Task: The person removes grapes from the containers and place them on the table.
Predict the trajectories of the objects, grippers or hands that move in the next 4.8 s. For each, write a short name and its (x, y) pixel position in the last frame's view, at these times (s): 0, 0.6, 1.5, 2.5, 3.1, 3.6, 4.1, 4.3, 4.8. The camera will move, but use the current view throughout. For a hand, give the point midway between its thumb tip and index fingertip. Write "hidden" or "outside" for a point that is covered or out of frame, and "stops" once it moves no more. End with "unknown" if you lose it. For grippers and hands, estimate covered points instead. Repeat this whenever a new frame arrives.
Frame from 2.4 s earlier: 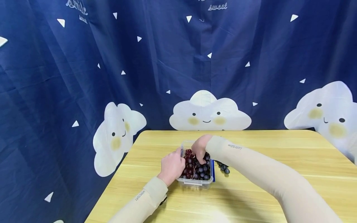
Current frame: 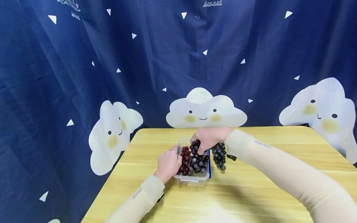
dark purple grape bunch: (199, 157) (206, 149) (229, 141) (242, 135) (242, 133) (241, 134) (242, 139) (242, 140) (242, 144)
right hand: (195, 151) (204, 142) (227, 137) (239, 129) (241, 129) (241, 131) (242, 136) (242, 139) (244, 145)

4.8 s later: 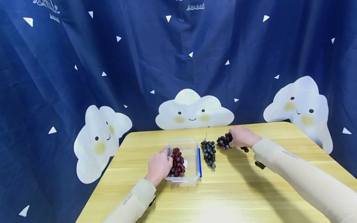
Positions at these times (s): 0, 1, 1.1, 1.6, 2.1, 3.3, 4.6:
dark purple grape bunch: (229, 142) (232, 152) (232, 153) (232, 155) stops
right hand: (232, 142) (233, 151) (233, 150) (233, 152) (235, 150) (229, 146) (226, 142)

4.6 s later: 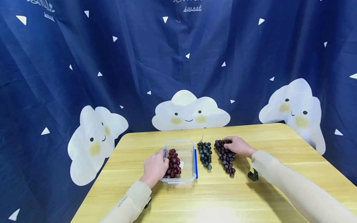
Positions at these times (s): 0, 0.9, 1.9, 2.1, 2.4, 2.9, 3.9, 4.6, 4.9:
dark purple grape bunch: (225, 156) (223, 151) (223, 151) (223, 151) (222, 151) (224, 150) stops
right hand: (222, 143) (222, 138) (225, 140) (224, 141) (220, 144) (221, 147) (224, 141) (208, 149) (200, 152)

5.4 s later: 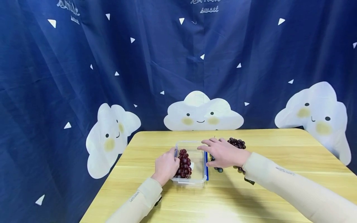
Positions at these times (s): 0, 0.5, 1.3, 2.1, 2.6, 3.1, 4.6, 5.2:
right hand: (201, 157) (193, 160) (185, 166) (184, 164) (182, 165) (182, 166) (190, 169) (193, 167)

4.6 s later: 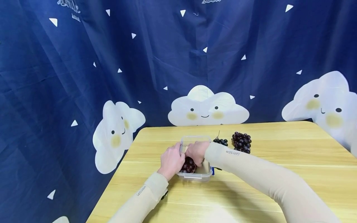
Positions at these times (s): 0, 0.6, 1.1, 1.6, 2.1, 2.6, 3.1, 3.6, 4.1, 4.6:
red grape bunch: (189, 162) (189, 162) (191, 162) (193, 161) (192, 160) (195, 156) (203, 147) (215, 137) (232, 132) (245, 125)
right hand: (195, 164) (198, 163) (199, 162) (199, 162) (197, 160) (199, 154) (207, 145) (218, 135) (236, 131) (249, 125)

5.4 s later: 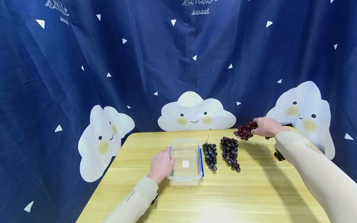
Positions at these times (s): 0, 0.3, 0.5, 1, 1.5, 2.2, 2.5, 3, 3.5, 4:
red grape bunch: (250, 130) (253, 134) (254, 138) (255, 142) (261, 148) (262, 153) stops
right hand: (252, 127) (255, 131) (257, 136) (259, 145) (262, 150) (261, 155) (261, 157) (262, 160) (262, 155) (265, 147)

